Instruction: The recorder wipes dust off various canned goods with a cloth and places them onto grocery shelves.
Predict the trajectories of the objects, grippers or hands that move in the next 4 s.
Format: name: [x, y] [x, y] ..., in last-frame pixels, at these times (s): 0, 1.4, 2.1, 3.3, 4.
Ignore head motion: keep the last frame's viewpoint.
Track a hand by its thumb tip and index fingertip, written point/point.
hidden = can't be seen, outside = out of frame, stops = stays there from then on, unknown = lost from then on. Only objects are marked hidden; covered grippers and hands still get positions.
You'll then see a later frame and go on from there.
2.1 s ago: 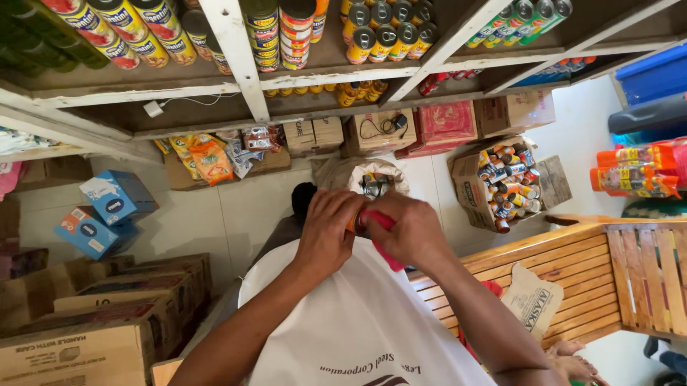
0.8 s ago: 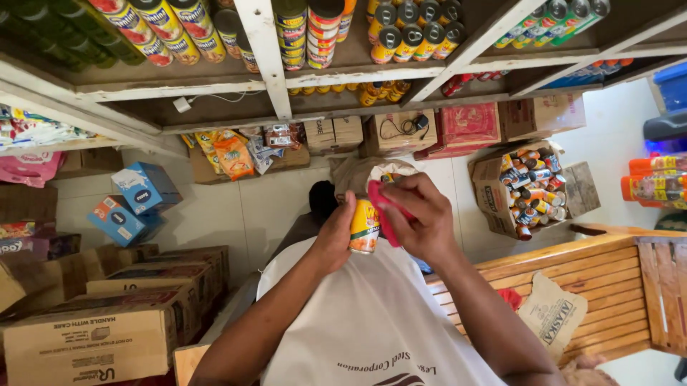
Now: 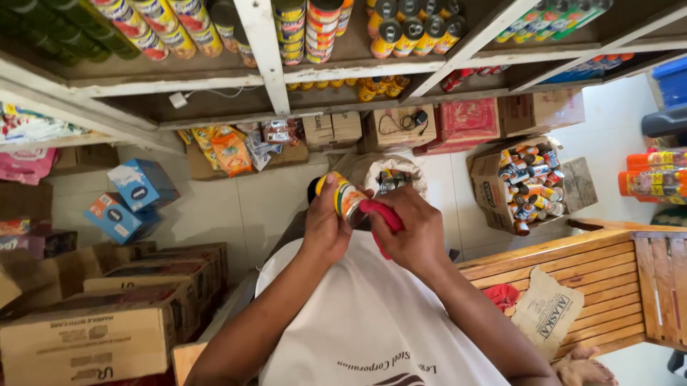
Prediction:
pinkish-red wiping cloth: [382, 220] [381, 233] [383, 212] [364, 229] [372, 229]
left hand: [328, 176]/[347, 182] [322, 174]/[355, 186] [315, 174]/[341, 174] [313, 173]/[346, 176] [319, 175]/[344, 180]
right hand: [371, 211]/[371, 200] [394, 196]/[391, 198] [386, 208]/[392, 188] [353, 233]/[355, 217] [359, 229]/[363, 218]

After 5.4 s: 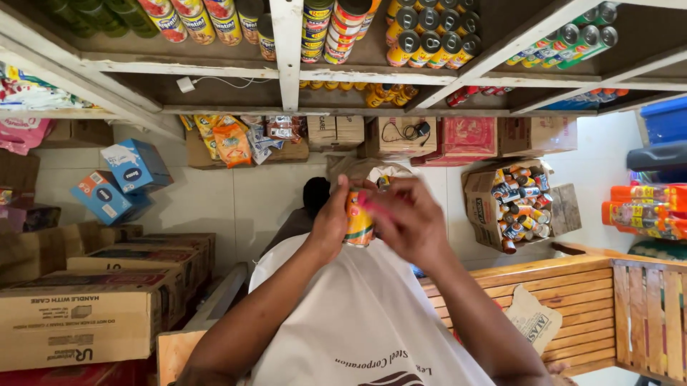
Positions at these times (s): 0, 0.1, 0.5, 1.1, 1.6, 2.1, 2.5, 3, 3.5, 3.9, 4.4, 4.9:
yellow-labeled can: [357, 219] [358, 217] [370, 222] [364, 195] [372, 200] [363, 205] [359, 204] [366, 174] [454, 55] hidden hidden hidden
pinkish-red wiping cloth: [375, 210] [375, 211] [418, 196] [371, 222] [391, 209] [390, 201] [371, 225] [370, 247] [407, 298] [423, 292] [406, 293] [402, 295]
left hand: [339, 177]/[373, 189] [339, 177]/[372, 189] [363, 185]/[381, 188] [346, 175]/[369, 172] [354, 179]/[374, 179] [358, 189]/[365, 185] [360, 186]/[369, 177] [366, 151]/[377, 152] [456, 50]/[450, 36] [440, 23]/[439, 17] [438, 29]/[434, 21] [427, 35]/[429, 27]
right hand: [374, 214]/[369, 198] [372, 216]/[367, 203] [433, 172]/[437, 162] [369, 219]/[379, 196] [397, 189]/[405, 181] [387, 187]/[401, 176] [380, 202]/[385, 194] [375, 214]/[368, 209] [420, 284]/[415, 287] [425, 289]/[428, 290] [403, 293]/[409, 291] [398, 296]/[406, 292]

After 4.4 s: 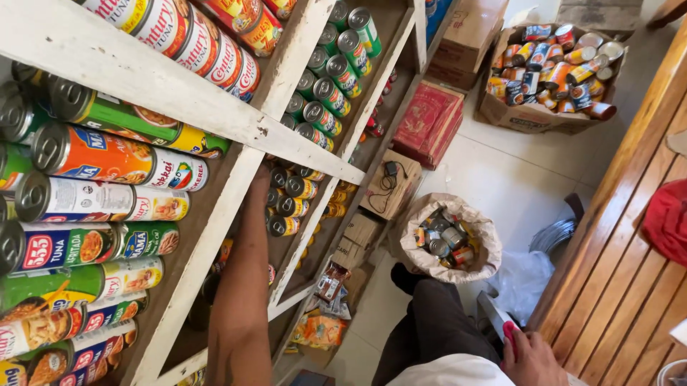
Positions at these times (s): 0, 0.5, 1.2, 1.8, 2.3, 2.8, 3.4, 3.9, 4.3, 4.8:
pinkish-red wiping cloth: [510, 335] [512, 337] [510, 338] [483, 335] [471, 335] [466, 282] [471, 290] [463, 276] [424, 295] [350, 361]
orange CDO meat loaf can: [462, 256] [462, 256] [462, 256] [462, 256] [462, 256] [462, 256] [462, 256] [454, 247] [402, 270] [332, 355]
left hand: [260, 162]/[256, 158] [266, 167]/[262, 158] [268, 161]/[267, 153] [366, 308]/[354, 293] [383, 351]/[379, 344] [399, 356]/[393, 338] [398, 348]/[387, 328] [393, 348]/[383, 327] [381, 284]/[394, 282] [334, 356]/[332, 336]
right hand: [506, 340]/[512, 327] [508, 345]/[513, 328] [505, 343]/[511, 330] [478, 344]/[487, 335] [458, 310]/[460, 301] [458, 258]/[461, 252] [461, 261]/[474, 260] [452, 260]/[459, 256] [413, 286]/[397, 256] [339, 375]/[304, 333]

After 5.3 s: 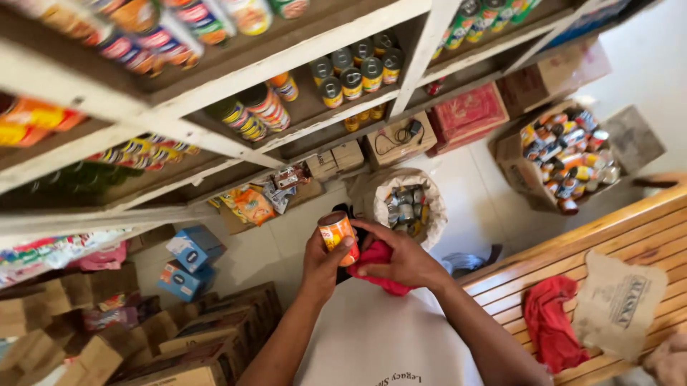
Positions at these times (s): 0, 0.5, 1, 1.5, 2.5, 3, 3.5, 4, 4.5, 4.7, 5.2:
pinkish-red wiping cloth: [379, 267] [325, 294] [339, 274] [333, 278] hidden hidden [280, 277] [266, 283] [287, 313] [272, 277] [277, 265]
orange CDO meat loaf can: [339, 238] [342, 249] [343, 278] [341, 267] [335, 243] [332, 233] [312, 267] [298, 278] [300, 270] [294, 275] [302, 277]
left hand: [349, 239]/[345, 223] [321, 253]/[346, 248] [326, 266]/[336, 258] [322, 257]/[341, 250] unknown
right hand: [361, 276]/[351, 225] [327, 303]/[322, 279] [332, 278]/[324, 265] [336, 275]/[331, 259] unknown

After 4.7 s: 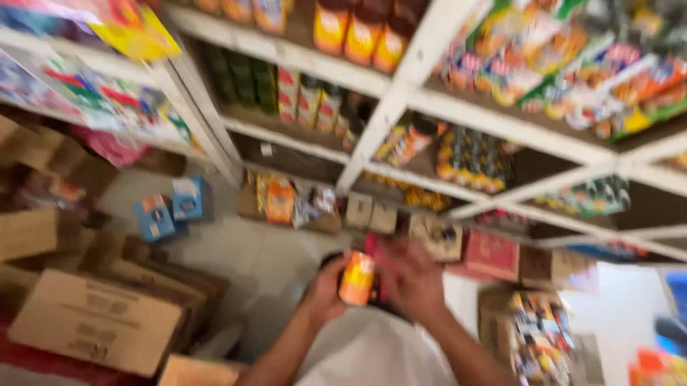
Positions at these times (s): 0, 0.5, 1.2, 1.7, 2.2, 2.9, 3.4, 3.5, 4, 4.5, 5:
pinkish-red wiping cloth: [376, 265] [395, 258] [380, 290] [405, 297] [397, 308] [392, 311] [393, 318] [390, 323] [385, 296] [379, 309] [390, 300]
orange CDO meat loaf can: [357, 278] [366, 284] [361, 290] [369, 286] [377, 298] [373, 308] [366, 307] [365, 305] [366, 297] stops
left hand: [346, 253]/[369, 257] [352, 254]/[380, 266] [364, 269]/[375, 257] [381, 307]/[378, 241] [382, 314]/[391, 249] [380, 326]/[383, 279] [376, 324]/[374, 293] [372, 321]/[372, 291] [369, 305]/[378, 279] [365, 301]/[379, 279] [369, 298]/[377, 278]
right hand: [381, 269]/[377, 252] [392, 266]/[389, 252] [387, 290]/[378, 275] [395, 297]/[389, 283] [390, 310]/[386, 300] [382, 308]/[381, 293] [381, 316]/[380, 300] [375, 313]/[375, 296] [380, 305]/[382, 294] [376, 314]/[382, 310] [385, 309]/[392, 304]

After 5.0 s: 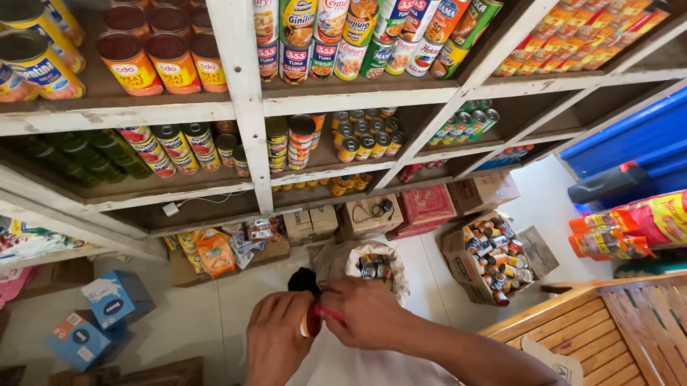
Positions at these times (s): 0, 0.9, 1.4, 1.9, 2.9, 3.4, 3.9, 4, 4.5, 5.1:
pinkish-red wiping cloth: [327, 314] [327, 312] [329, 328] [324, 307] [323, 309] [306, 310] [306, 326] [313, 315] [315, 287] [310, 310]
orange CDO meat loaf can: [309, 321] [313, 322] [312, 321] [297, 303] [302, 314] [283, 291] [278, 288] [288, 297] [297, 302] [291, 297]
left hand: [312, 320]/[310, 298] [314, 323]/[313, 297] [316, 321]/[317, 299] [284, 287]/[293, 275] [291, 297]/[298, 277] [267, 286]/[279, 268] [273, 286]/[276, 263] [273, 286]/[279, 265] [278, 288]/[289, 268] [284, 282]/[291, 261]
right hand: [327, 324]/[331, 317] [323, 317]/[327, 312] [329, 336]/[328, 325] [323, 308]/[320, 282] [308, 292]/[310, 274] [301, 305]/[302, 286] [301, 315]/[302, 294] [303, 301]/[306, 281] [307, 283]/[312, 263] [310, 307]/[312, 287]

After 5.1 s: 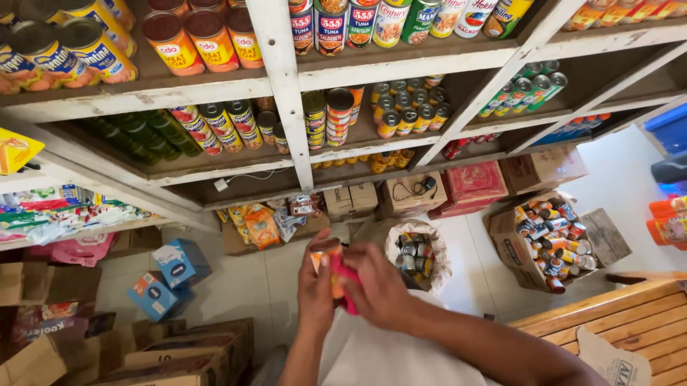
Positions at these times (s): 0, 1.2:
pinkish-red wiping cloth: [345, 281] [364, 272]
orange CDO meat loaf can: [327, 268] [347, 287]
left hand: [321, 254]/[328, 234] [318, 260]/[344, 246]
right hand: [344, 279]/[346, 259] [354, 257]/[358, 239]

